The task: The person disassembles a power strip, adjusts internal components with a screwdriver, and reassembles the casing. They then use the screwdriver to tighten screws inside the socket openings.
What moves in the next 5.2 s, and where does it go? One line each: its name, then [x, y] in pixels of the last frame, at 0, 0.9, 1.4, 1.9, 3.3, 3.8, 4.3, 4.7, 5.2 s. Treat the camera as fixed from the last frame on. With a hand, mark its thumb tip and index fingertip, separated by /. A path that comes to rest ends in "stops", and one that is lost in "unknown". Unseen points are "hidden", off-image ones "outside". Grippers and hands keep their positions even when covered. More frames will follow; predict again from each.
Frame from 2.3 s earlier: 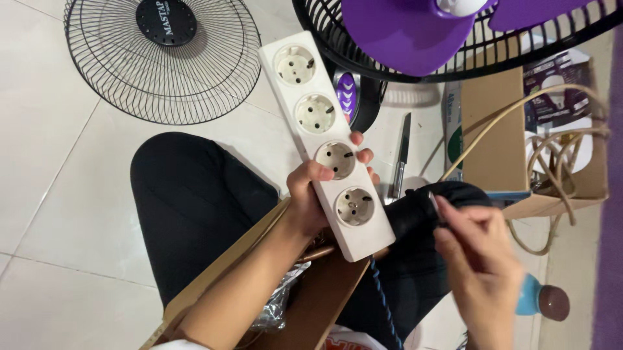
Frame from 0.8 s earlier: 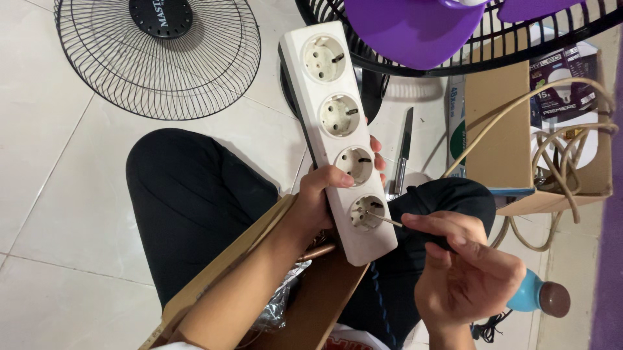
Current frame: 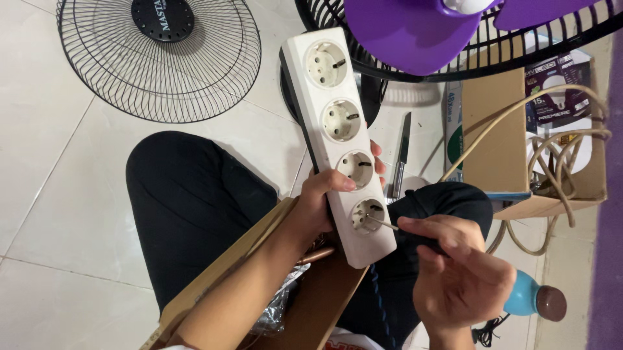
right hand: [427, 241]/[461, 243] [414, 241]/[440, 243] [437, 232]/[441, 230] [424, 239]/[446, 241] [434, 237]/[449, 243] [411, 241]/[446, 239] [423, 238]/[448, 237] [410, 237]/[438, 234] [424, 238]/[441, 236]

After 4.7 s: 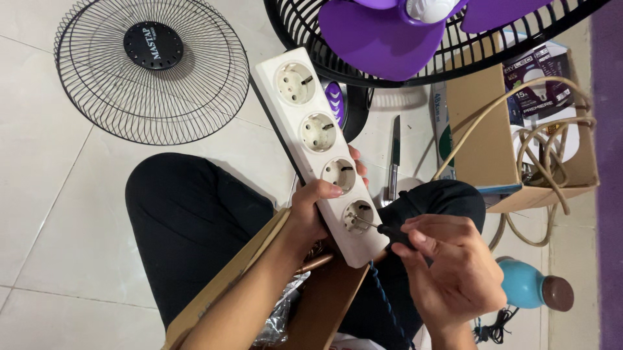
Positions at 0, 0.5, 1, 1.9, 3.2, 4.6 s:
right hand: [393, 233]/[417, 228] [407, 233]/[422, 230] [406, 235]/[425, 235] [405, 225]/[423, 213] [409, 229]/[427, 228] [412, 235]/[414, 225]

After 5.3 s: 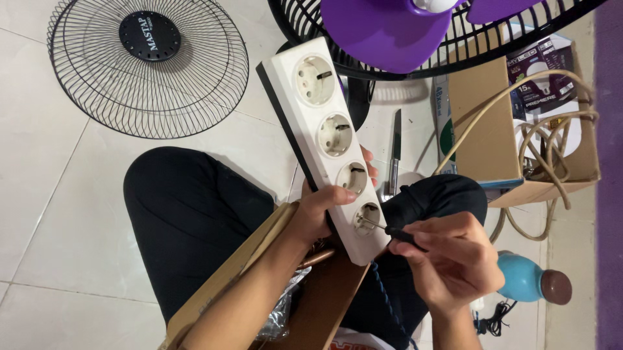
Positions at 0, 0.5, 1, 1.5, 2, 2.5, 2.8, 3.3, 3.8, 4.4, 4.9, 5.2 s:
right hand: [405, 236]/[428, 234] [410, 236]/[412, 235] [406, 241]/[412, 237] [402, 234]/[432, 240] [416, 233]/[430, 233] [411, 231]/[427, 225] [412, 240]/[427, 240] [419, 248]/[429, 228] [416, 242]/[415, 234] [416, 248]/[423, 231] [403, 235]/[429, 244] [410, 232]/[439, 232]

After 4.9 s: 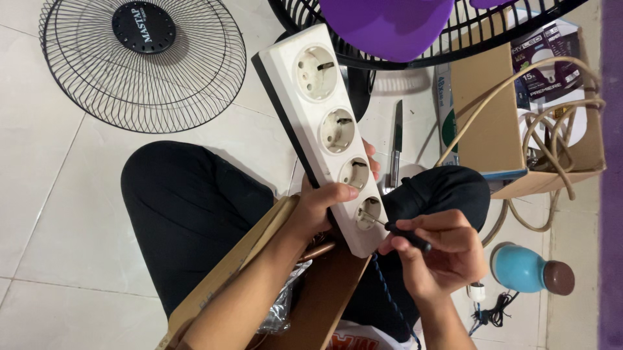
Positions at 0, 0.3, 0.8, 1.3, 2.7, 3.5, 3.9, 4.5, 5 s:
right hand: [402, 230]/[428, 239] [409, 227]/[439, 226] [414, 241]/[424, 238] [416, 237]/[435, 239] [426, 241]/[428, 225] [421, 245]/[435, 227] [420, 236]/[420, 233] [416, 248]/[429, 237] [408, 233]/[438, 235]

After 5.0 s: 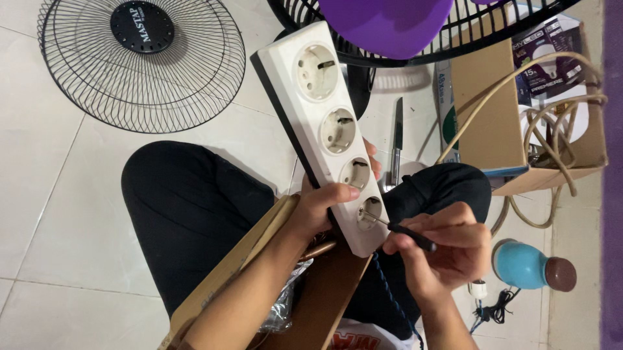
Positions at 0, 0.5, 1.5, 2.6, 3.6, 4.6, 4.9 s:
small black-handled screwdriver: [399, 230] hidden hidden [387, 213] [379, 218] [387, 211] [392, 216]
left hand: [347, 194]/[369, 147] [351, 181]/[367, 140] [350, 185]/[368, 141] [344, 187]/[361, 141] [345, 190]/[363, 147] [354, 186]/[364, 146] [357, 189]/[366, 151]
right hand: [406, 232]/[437, 234] [429, 327]/[432, 303] [505, 245]/[468, 276] [499, 205]/[450, 241] [465, 207]/[440, 243] [393, 225]/[397, 209] [423, 233]/[396, 207]

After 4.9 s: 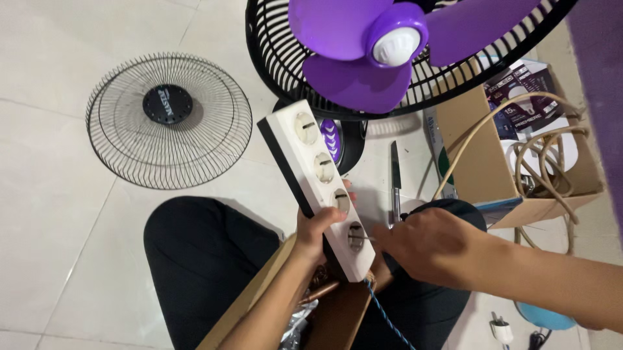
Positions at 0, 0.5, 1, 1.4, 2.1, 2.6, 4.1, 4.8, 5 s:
small black-handled screwdriver: [371, 238] [362, 238] [363, 238] [362, 236] [362, 236] hidden hidden [364, 236] [359, 230]
right hand: [399, 252]/[373, 230] [384, 257]/[376, 237] [373, 250]/[381, 248] [376, 245]/[373, 238] [364, 239]/[372, 251] [371, 252]/[376, 242] [387, 263]/[357, 229] [375, 239]/[370, 241] [369, 225]/[365, 235]

